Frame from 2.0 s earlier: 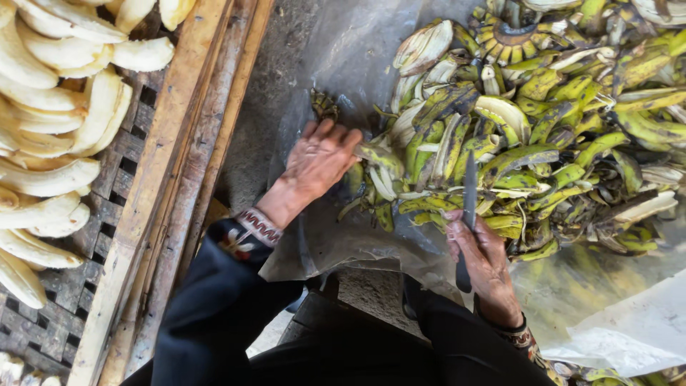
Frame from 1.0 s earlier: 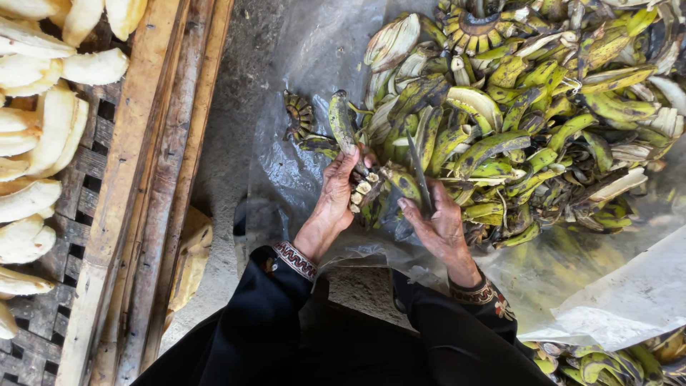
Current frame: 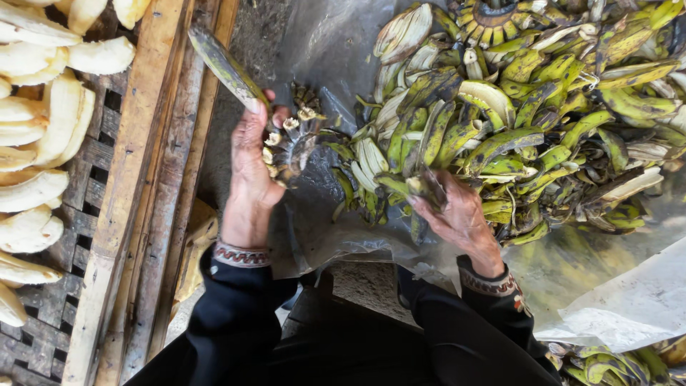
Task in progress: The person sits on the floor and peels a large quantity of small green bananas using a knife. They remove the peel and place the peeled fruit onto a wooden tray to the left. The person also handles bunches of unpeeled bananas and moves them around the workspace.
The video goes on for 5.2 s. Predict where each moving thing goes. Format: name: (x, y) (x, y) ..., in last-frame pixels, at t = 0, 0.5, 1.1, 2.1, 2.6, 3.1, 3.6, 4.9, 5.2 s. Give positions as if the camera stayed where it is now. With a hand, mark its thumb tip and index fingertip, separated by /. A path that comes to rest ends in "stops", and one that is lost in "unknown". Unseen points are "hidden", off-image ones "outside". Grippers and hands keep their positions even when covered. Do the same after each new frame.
knife with dark handle: (431, 189) (446, 162) (472, 192) (442, 205) (429, 211) (419, 200) (442, 206) (459, 188) (485, 191)
small green banana: (227, 71) (357, 159) (375, 187) (410, 212) (423, 203) (428, 203) (429, 206) (424, 195) (421, 205)
dark banana crown stem: (292, 145) (410, 168) (432, 197) (630, 162) (584, 157) stops
left hand: (264, 111)/(280, 104) (383, 163)/(380, 147) (367, 147)/(372, 158) (425, 226)/(431, 206) (416, 215)/(428, 182) (416, 219)/(424, 182) (426, 213)/(425, 190) (428, 204)/(430, 165) (428, 206)/(429, 163)
right hand: (409, 194)/(421, 175) (398, 195)/(424, 165) (426, 224)/(440, 203) (601, 161)/(639, 164) (445, 232)/(447, 195) (436, 223)/(450, 183) (453, 205)/(450, 196) (437, 202)/(441, 191) (451, 202)/(448, 200)

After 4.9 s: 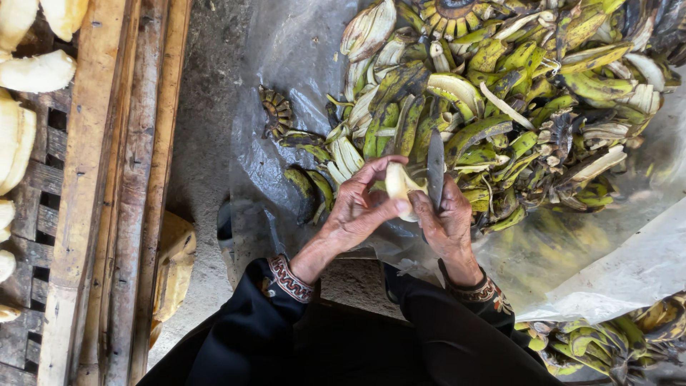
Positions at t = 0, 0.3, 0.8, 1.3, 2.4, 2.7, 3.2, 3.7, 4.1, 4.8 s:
knife with dark handle: (435, 180) (461, 181) (544, 149) (393, 210) (387, 204) (379, 192) (368, 178) (451, 158) (435, 196) (439, 195)
small green banana: (400, 191) (397, 201) (369, 186) (357, 171) (378, 194) (386, 202) (387, 214) (327, 203) hidden hidden
brownish banana peel: hidden (423, 192) (516, 136) stops
left hand: (403, 200)/(403, 160) (404, 202)/(402, 157) (366, 161)/(373, 140) (315, 141)/(331, 123) (350, 155)/(365, 153) (360, 160)/(378, 158) (349, 173)/(386, 175) (322, 169)/(329, 152) (96, 117)/(97, 99) (380, 193)/(399, 157)
right hand: (414, 196)/(417, 184) (427, 195)/(425, 194) (520, 175)/(546, 152) (414, 231)/(412, 212) (401, 221)/(404, 202) (400, 213)/(407, 196) (384, 218)/(404, 189) (452, 193)/(462, 177) (420, 201)/(424, 186) (441, 213)/(435, 183)

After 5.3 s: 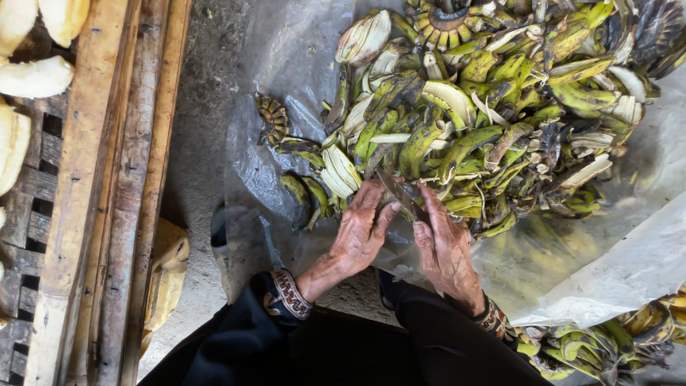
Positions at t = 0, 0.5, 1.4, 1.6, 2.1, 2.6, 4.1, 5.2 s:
knife with dark handle: (405, 200) (426, 188) (432, 189) (412, 182) (435, 177) (445, 189) (412, 205) (429, 226)
small green banana: (394, 198) (408, 196) (350, 165) (382, 180) (391, 195) (400, 205) (383, 208) (366, 187)
left hand: (398, 206)/(400, 178) (403, 209)/(402, 180) (342, 158)/(338, 142) (376, 177)/(368, 157) (383, 182)/(377, 161) (396, 196)/(395, 175) (378, 173)/(393, 164) (347, 153)/(363, 150)
right hand: (417, 221)/(425, 185) (434, 206)/(422, 185) (434, 203)/(427, 184) (392, 195)/(395, 180) (408, 197)/(404, 196) (418, 197)/(412, 196) (396, 213)/(397, 185) (419, 223)/(420, 219)

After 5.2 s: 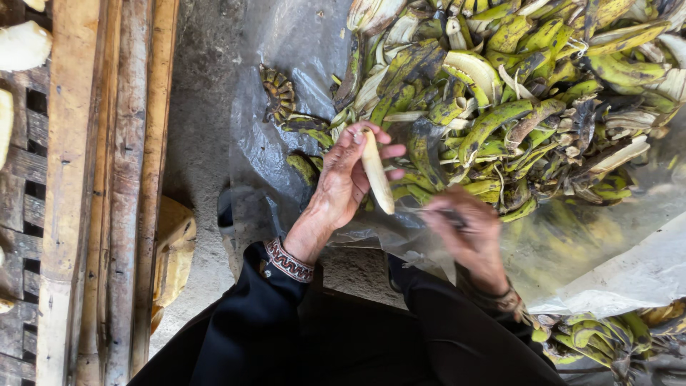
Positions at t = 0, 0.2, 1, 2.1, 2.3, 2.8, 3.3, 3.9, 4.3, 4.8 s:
knife with dark handle: (442, 214) (434, 213) (402, 208) (387, 173) (378, 161) (423, 148) (431, 159) (437, 169) (409, 178) (421, 167)
small green banana: (376, 172) (364, 164) (371, 169) (400, 202) (396, 204) (361, 189) hidden hidden hidden hidden
small dark green banana: (303, 172) (303, 172) (303, 172) (303, 172) (303, 172) (303, 172) (303, 172) (306, 166) (376, 180) (388, 178)
left hand: (358, 135)/(375, 132) (337, 125)/(356, 122) (333, 130)/(356, 130) (370, 152)/(398, 162) (351, 155)/(394, 166) (370, 152)/(374, 144) outside (314, 174)/(322, 152) (387, 183)/(390, 156) (388, 187)/(396, 156)
right hand: (431, 211)/(432, 207) (455, 216)/(446, 191) (410, 223)/(410, 204) (392, 210)/(413, 184) (393, 207)/(416, 176) (434, 180)/(444, 173) (436, 183)/(448, 165) (438, 198)/(434, 177) (418, 196)/(434, 154) (430, 190)/(440, 160)

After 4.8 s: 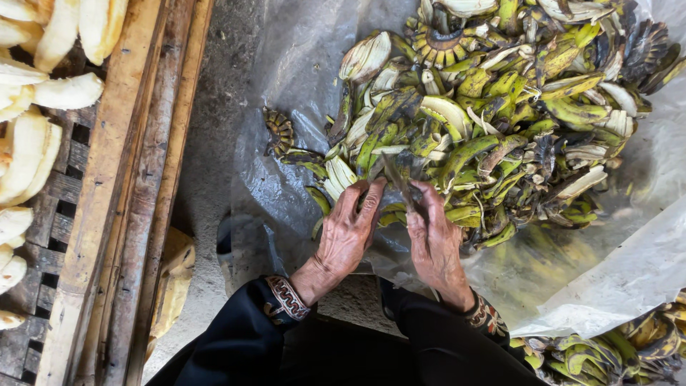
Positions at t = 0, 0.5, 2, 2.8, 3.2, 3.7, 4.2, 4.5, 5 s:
knife with dark handle: (403, 191) (437, 200) (434, 197) (421, 184) (392, 234) (554, 244) (407, 218) (437, 208) (374, 228)
small dark green banana: (373, 202) (378, 189) (384, 206) (384, 214) (389, 211) (351, 201) (365, 220) (366, 224) (341, 185)
left hand: (374, 210)/(379, 181) (387, 206)/(383, 185) (394, 220)/(387, 173) (389, 217)/(394, 172) (392, 232)/(391, 175) (352, 174)/(361, 155) (366, 182)/(389, 171) (364, 186)/(389, 174) (307, 157)/(320, 147)
right hand: (412, 211)/(420, 184) (445, 209)/(435, 205) (405, 201)/(406, 199) (416, 195)/(441, 168) (403, 214)/(400, 200) (478, 238)/(478, 229) (401, 222)/(404, 195) (423, 217)/(435, 207) (399, 250)/(392, 234)

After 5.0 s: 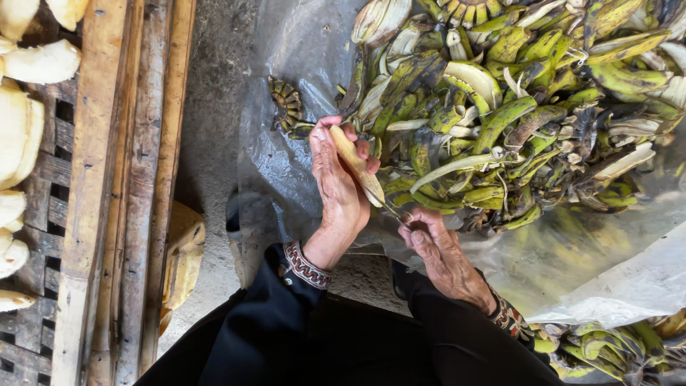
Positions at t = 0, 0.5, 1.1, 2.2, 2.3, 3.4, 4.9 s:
knife with dark handle: (390, 211) (391, 210) (380, 201) (426, 170) (436, 164) (468, 99) (533, 125)
small dark green banana: (357, 165) (358, 168) (379, 189) (383, 211) (378, 210) hidden hidden
handful of green banana peels: hidden hidden hidden (453, 161) (453, 161) (464, 70) (464, 145)
left hand: (320, 133)/(335, 122) (314, 136)/(330, 128) (345, 149)/(362, 146) (395, 177)/(399, 154) (391, 174)/(395, 151) (125, 38)/outside (396, 172)/(387, 126)
right hand: (416, 236)/(409, 219) (413, 233)/(410, 213) (406, 220)/(406, 203) (432, 181)/(446, 163) (432, 178)/(455, 158) (428, 93)/(440, 56) (492, 145)/(499, 115)

